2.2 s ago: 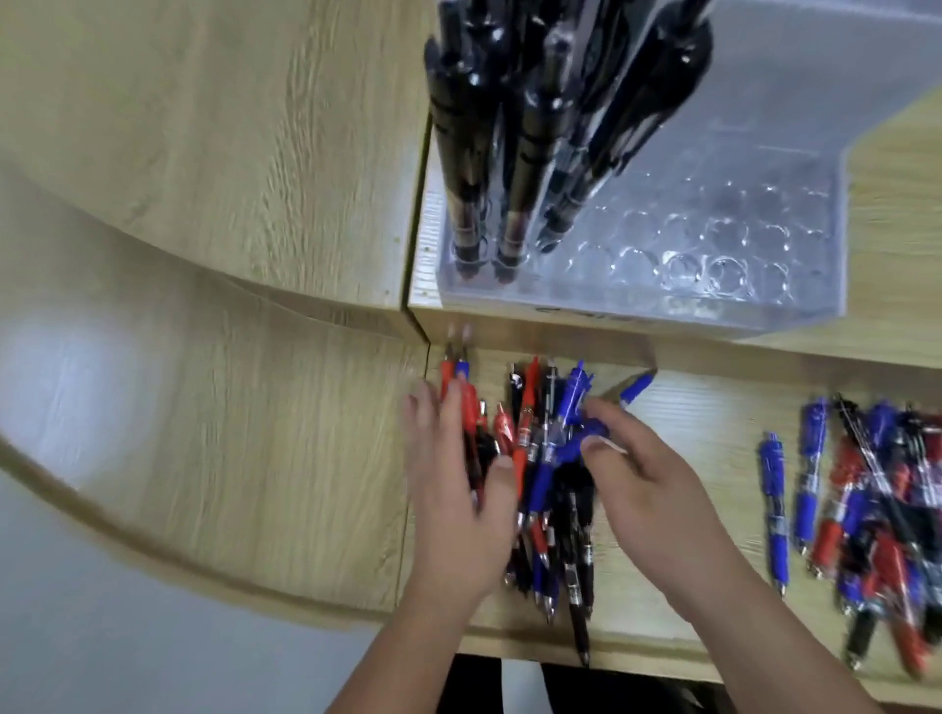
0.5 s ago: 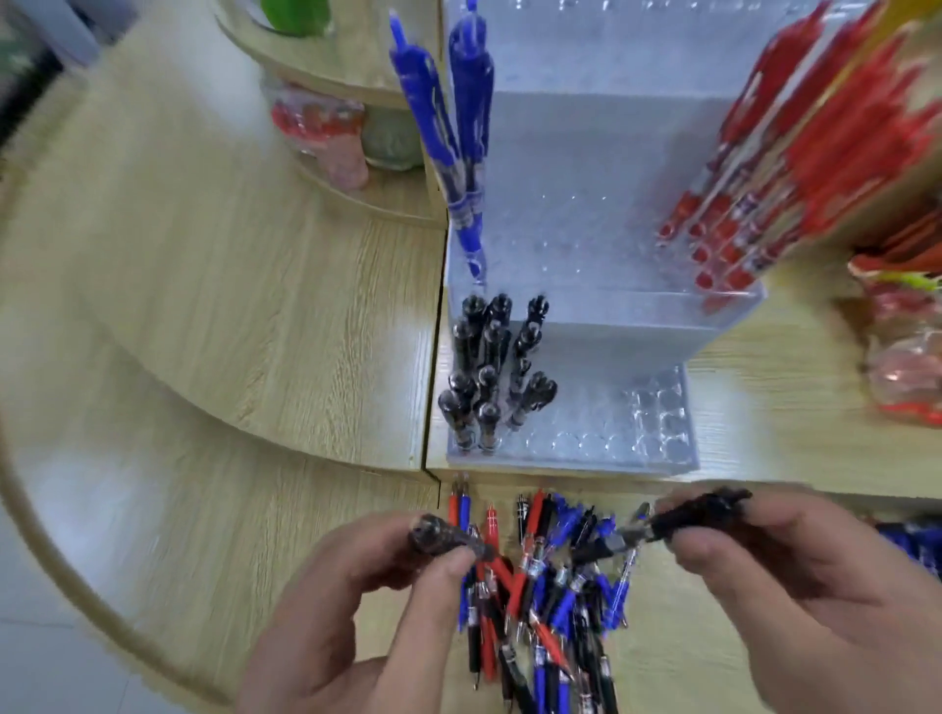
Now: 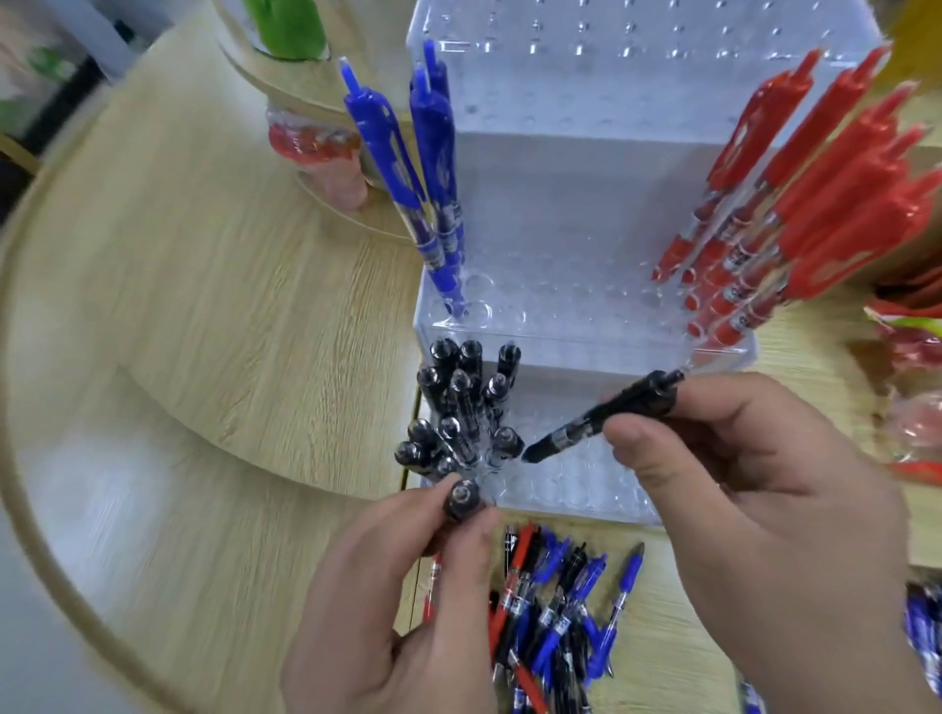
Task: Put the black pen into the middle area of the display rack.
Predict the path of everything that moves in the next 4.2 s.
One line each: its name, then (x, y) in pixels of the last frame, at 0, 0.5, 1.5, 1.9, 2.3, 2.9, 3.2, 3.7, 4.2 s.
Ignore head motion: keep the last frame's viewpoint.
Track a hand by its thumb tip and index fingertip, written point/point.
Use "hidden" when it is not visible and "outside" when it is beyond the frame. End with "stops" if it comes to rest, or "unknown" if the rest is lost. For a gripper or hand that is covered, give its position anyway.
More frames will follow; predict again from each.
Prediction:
black pen: hidden (508, 477) (491, 467) stops
black pen: (603, 417) (587, 360) (530, 381) stops
red pen: (511, 586) (511, 586) (511, 586) (508, 594) (496, 617) (501, 599) (511, 606) (550, 593) (555, 579)
black pen: hidden hidden hidden hidden hidden (504, 615) (510, 626) (567, 604) (578, 593)
right hand: (599, 431)/(625, 402) (590, 363)/(604, 352) (580, 568)/(571, 568) (539, 658)/(505, 593) (517, 601)/(502, 598) (506, 616)/(506, 611) (514, 626)/(506, 609) (537, 618)/(525, 620) (542, 622)/(541, 613)

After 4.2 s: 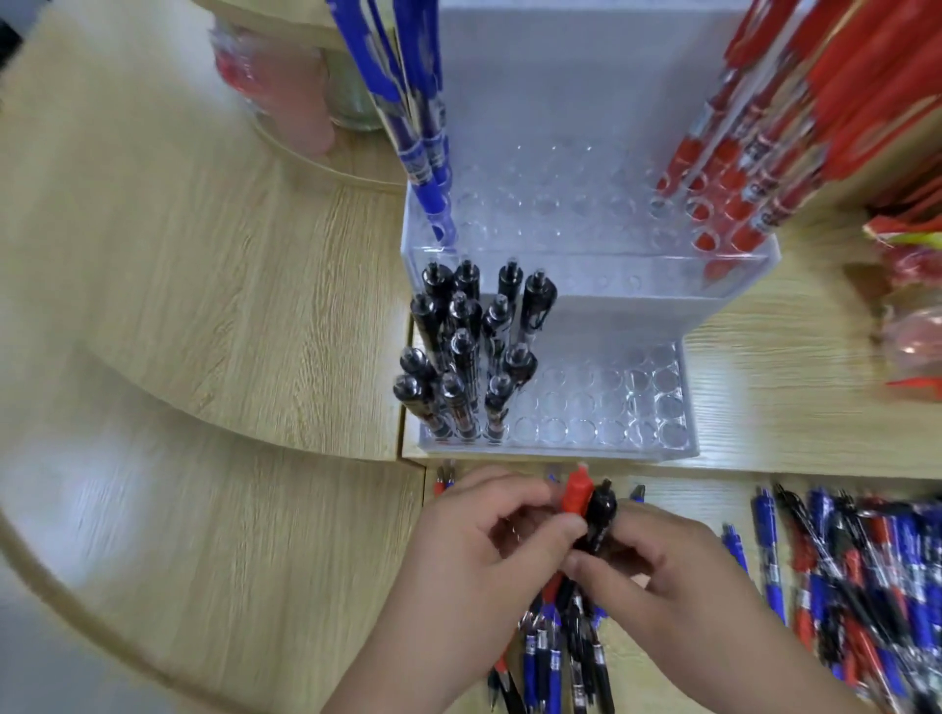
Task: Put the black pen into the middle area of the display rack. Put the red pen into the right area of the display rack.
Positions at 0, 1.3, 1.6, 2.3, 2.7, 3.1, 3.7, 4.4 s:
red pen: (570, 515) (563, 360) (679, 192) (941, 121) (921, 98) (800, 45) (772, 64) (777, 55)
black pen: (592, 530) hidden hidden (544, 373) stops
left hand: (584, 527)/(587, 500) (585, 367)/(583, 317) (632, 260)/(665, 190) (432, 127)/(421, 137) (440, 141)/(426, 150) (442, 165)/(436, 168) (761, 95)/(787, 29) (730, 126)/(764, 115)
right hand: (556, 563)/(555, 554) (608, 394)/(597, 368) (676, 262)/(659, 226) (873, 151)/outside (820, 99)/(874, 71) (785, 10)/outside outside outside

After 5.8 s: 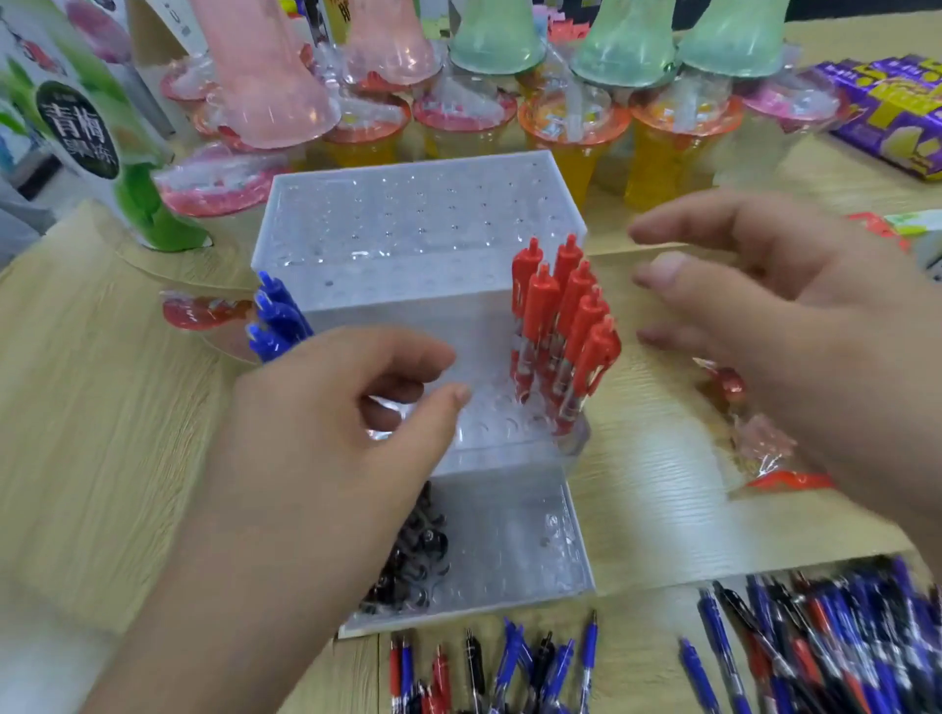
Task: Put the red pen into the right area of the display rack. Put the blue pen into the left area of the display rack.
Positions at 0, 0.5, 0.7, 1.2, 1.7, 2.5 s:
blue pen: hidden outside (509, 661) (531, 683) (236, 416) (294, 395)
blue pen: hidden outside (551, 693) (599, 690) (510, 554) (358, 322)
left hand: (475, 361)/(466, 339) outside/(497, 712) (523, 671)/(502, 645) (541, 684)/(528, 645) (237, 415)/(211, 393) (308, 412)/(286, 383)
right hand: (658, 239)/(643, 209) outside (544, 686)/(569, 702) (597, 695)/(597, 676) unknown

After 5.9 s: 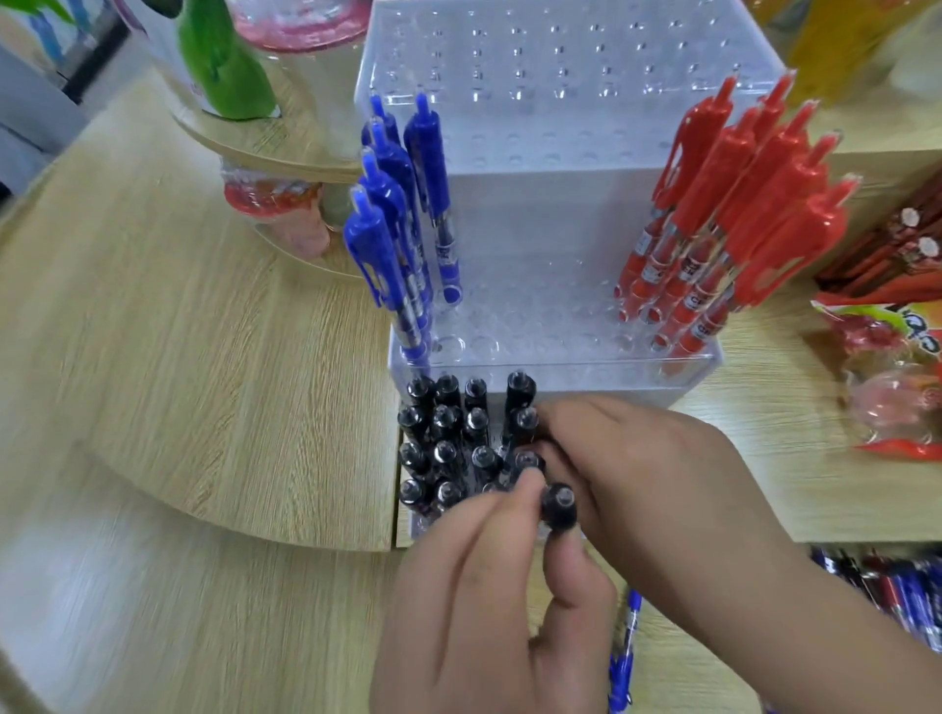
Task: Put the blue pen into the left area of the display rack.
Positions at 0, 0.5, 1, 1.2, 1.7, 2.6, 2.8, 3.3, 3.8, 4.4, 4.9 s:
red pen: hidden hidden hidden hidden (431, 610) (432, 605) (413, 613) outside (539, 264) (631, 204) (640, 237)
red pen: hidden hidden hidden hidden (493, 686) (520, 663) (553, 656) (694, 655) outside (876, 217) (771, 244)

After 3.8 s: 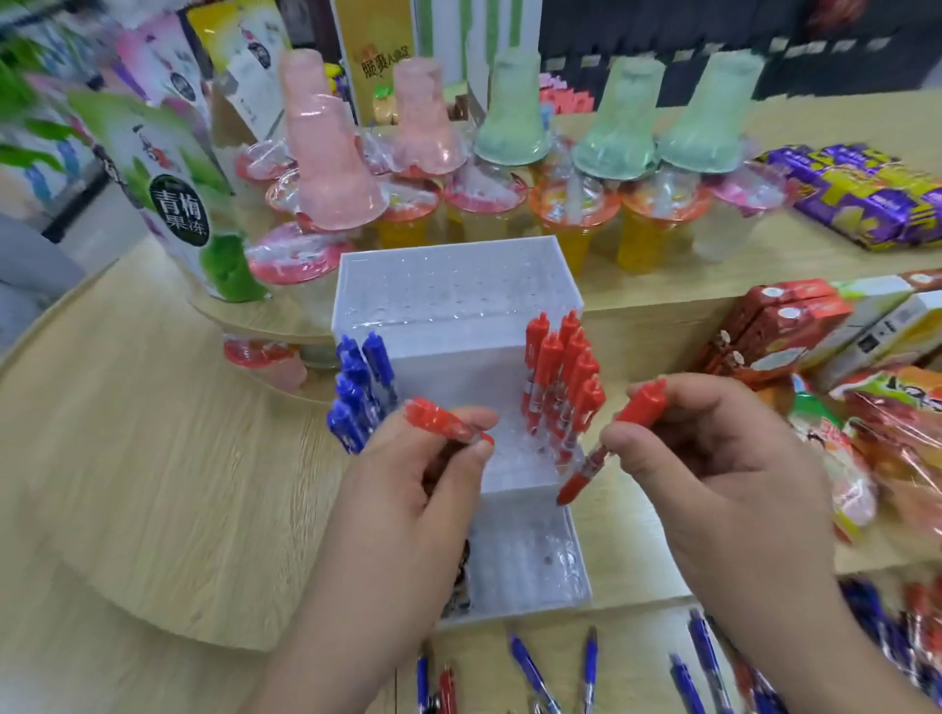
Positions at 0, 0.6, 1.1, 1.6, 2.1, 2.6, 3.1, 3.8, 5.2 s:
red pen: (447, 424) (513, 365) (525, 381) (541, 377) (550, 395) stops
red pen: (611, 443) (587, 409) (569, 407) (564, 415) stops
black pen: outside outside outside outside outside outside outside outside (417, 675)
red pen: outside outside outside outside outside outside outside outside (510, 669)
left hand: (480, 442)/(508, 434) (529, 403)/(546, 394) (541, 415)/(529, 378) (548, 401)/(550, 386) (542, 406)/(546, 391) (542, 412)/(548, 399) (482, 450)/(499, 430) outside (426, 681)/(414, 657)
right hand: (603, 434)/(628, 408) (570, 407)/(604, 384) (549, 412)/(583, 389) (572, 409)/(578, 379) (558, 399)/(560, 371) (557, 401)/(564, 380) (557, 437)/(600, 349) outside/(457, 698) (502, 699)/(506, 670)

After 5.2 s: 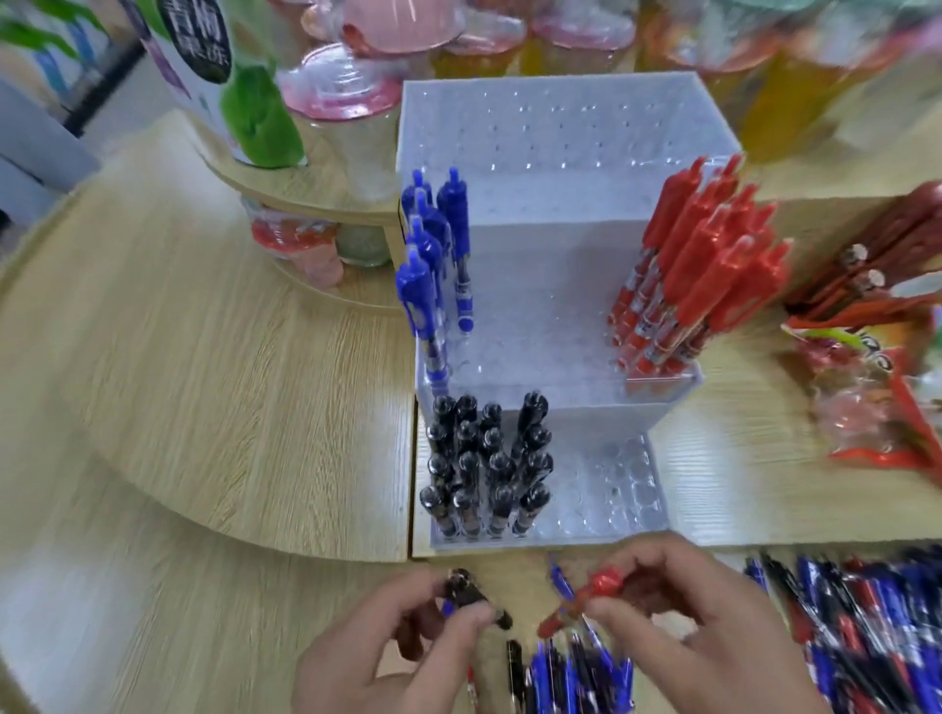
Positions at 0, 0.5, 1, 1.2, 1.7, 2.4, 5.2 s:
black pen: (477, 598) (525, 469) (597, 277) (637, 172) (645, 161) (635, 182) (597, 407)
red pen: (580, 602) (616, 456) (659, 278) (680, 196) (660, 205) (627, 242) (627, 242)

